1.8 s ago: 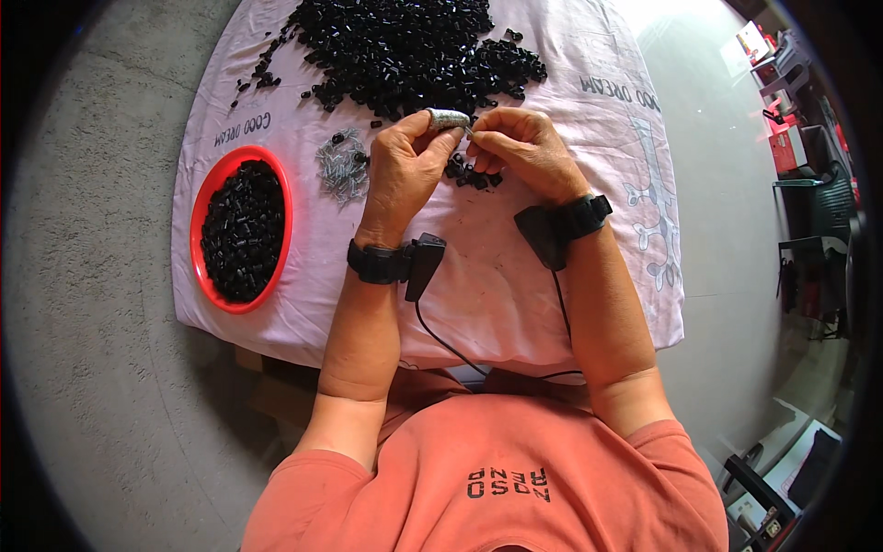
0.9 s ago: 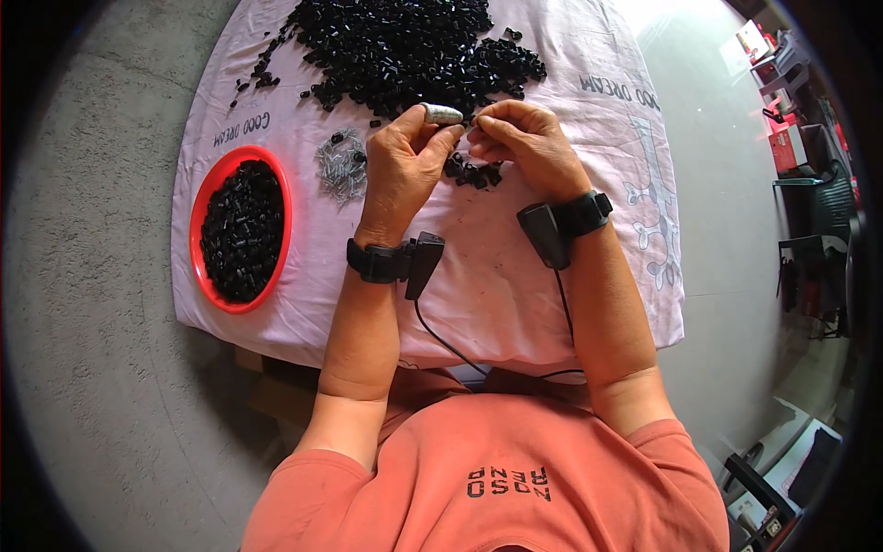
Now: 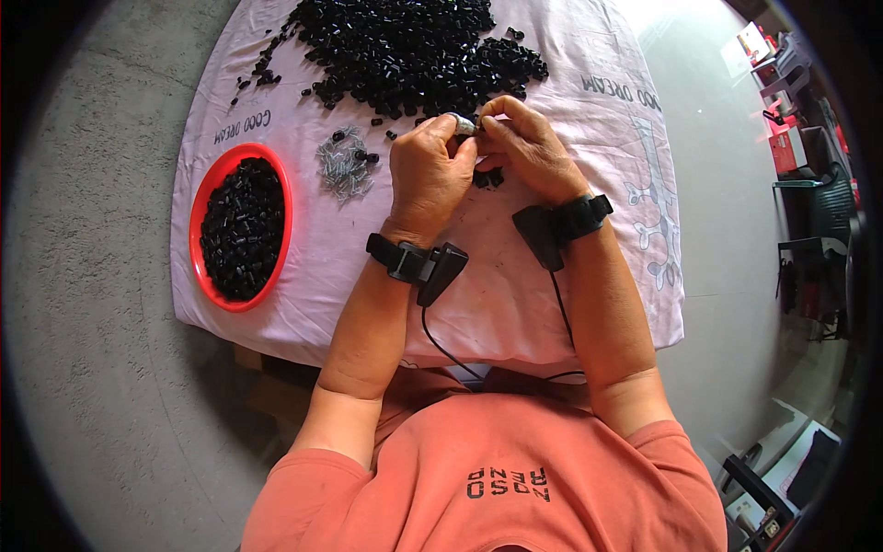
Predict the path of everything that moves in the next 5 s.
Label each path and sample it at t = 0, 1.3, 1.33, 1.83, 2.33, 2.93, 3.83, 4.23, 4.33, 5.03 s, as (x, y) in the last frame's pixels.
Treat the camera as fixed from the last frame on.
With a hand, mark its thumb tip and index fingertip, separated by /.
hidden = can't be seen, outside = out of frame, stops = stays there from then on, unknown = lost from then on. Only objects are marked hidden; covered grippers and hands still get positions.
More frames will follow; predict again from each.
small black plastic clip: hidden hidden hidden hidden hidden hidden hidden (437, 167) (437, 167) (437, 141)
left hand: (468, 140)/(462, 138) (465, 131)/(461, 129) (463, 130)/(459, 128) (456, 122)/(452, 123) (460, 126)/(457, 124) (456, 129)/(460, 127) (417, 149)/(418, 146) (424, 170)/(430, 155) (423, 170)/(429, 156) (425, 139)/(435, 128)
right hand: (485, 120)/(479, 125) (488, 115)/(480, 120) (487, 115)/(480, 120) (484, 123)/(471, 124) (480, 130)/(467, 126) (473, 139)/(469, 141) (490, 115)/(482, 119) stops

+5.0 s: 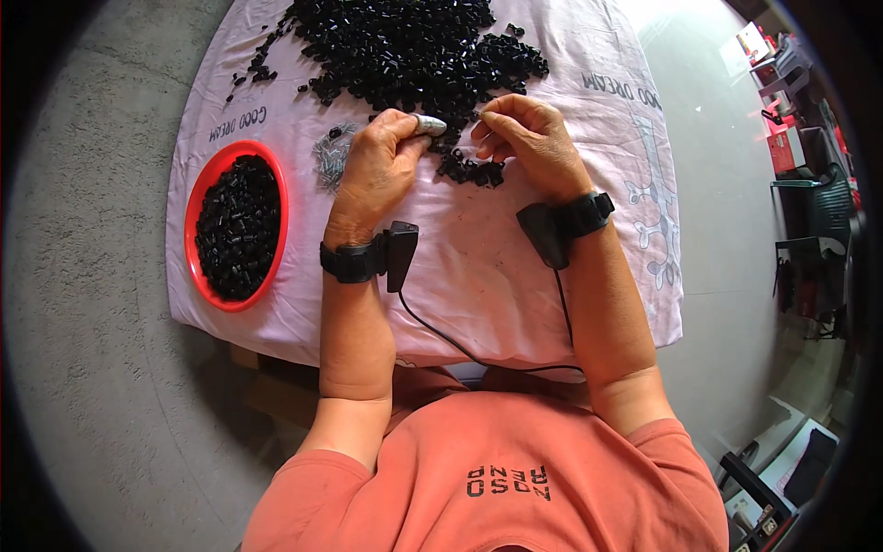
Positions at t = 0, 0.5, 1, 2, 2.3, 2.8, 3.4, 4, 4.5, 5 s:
small black plastic clip: (436, 138) (460, 120) stops
left hand: (424, 136)/(434, 125) (451, 116)/(454, 105) (456, 123)/(461, 112) (458, 126)/(464, 123) (456, 125)/(462, 123) (451, 125)/(459, 119) stops
right hand: (489, 113)/(480, 119) (482, 117)/(475, 122) (480, 120)/(473, 124) (475, 129)/(471, 121) stops

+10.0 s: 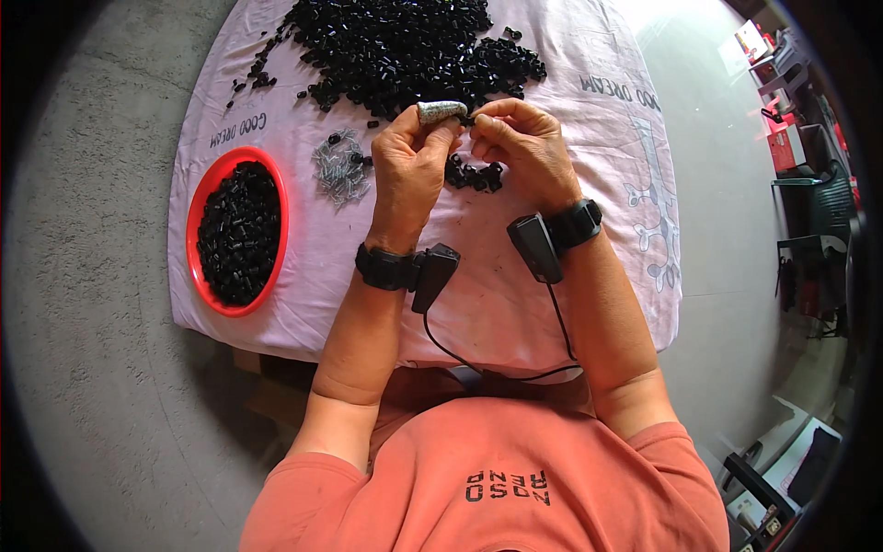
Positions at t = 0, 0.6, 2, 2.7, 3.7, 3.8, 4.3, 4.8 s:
right hand: (482, 120)/(474, 116) (481, 125)/(475, 113) (475, 129)/(472, 118) stops

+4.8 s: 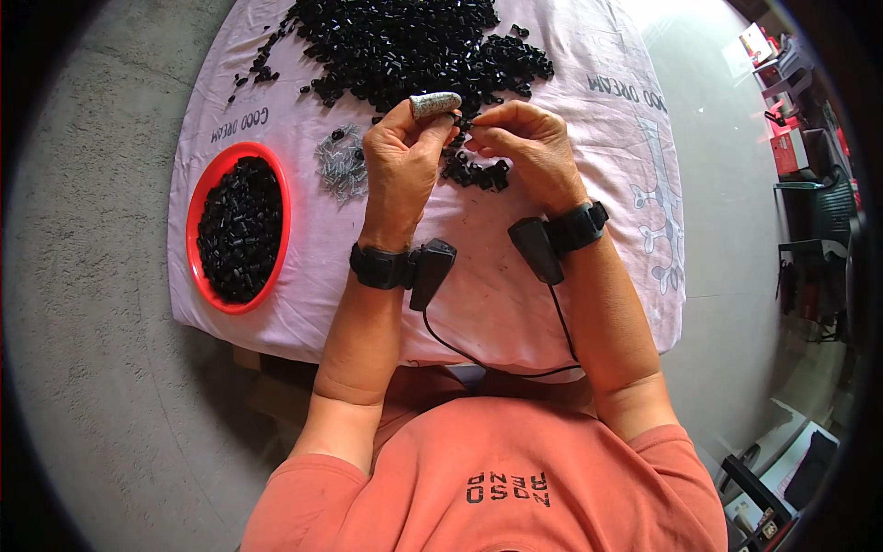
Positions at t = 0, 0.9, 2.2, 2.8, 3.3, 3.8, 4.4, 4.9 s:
left hand: (451, 118)/(453, 102) (457, 121)/(460, 105) (483, 131)/(478, 106) (483, 131)/(479, 110) (478, 124)/(475, 102) (447, 116)/(453, 102) (431, 114)/(433, 100) (334, 130)/(326, 117)
right hand: (480, 130)/(475, 122) (483, 127)/(479, 121) (478, 130)/(475, 107) (478, 130)/(469, 113) (477, 126)/(471, 98) (482, 123)/(477, 95) (496, 166)/(487, 154) (497, 131)/(493, 124)

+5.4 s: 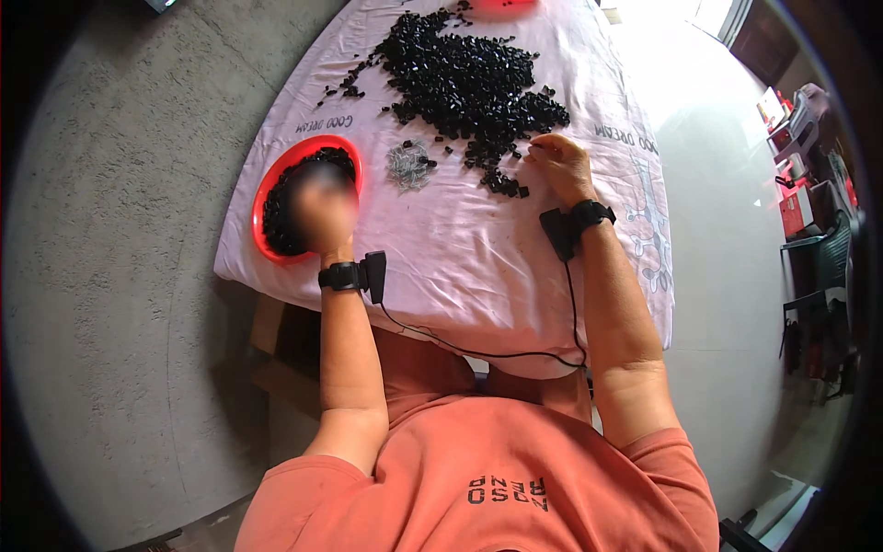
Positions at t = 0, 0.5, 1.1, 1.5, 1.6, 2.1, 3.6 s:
left hand: (333, 187)/(326, 177) (404, 189)/(406, 182) (396, 186)/(400, 178) (403, 185)/(406, 179) (407, 187)/(409, 182) (419, 194)/(415, 187) (408, 196)/(402, 191)
right hand: (532, 150)/(530, 145) (542, 141)/(538, 137) (536, 142)/(532, 137) (544, 144)/(537, 137) (540, 145)/(535, 139) (509, 151)/(502, 148) (497, 156)/(491, 152)

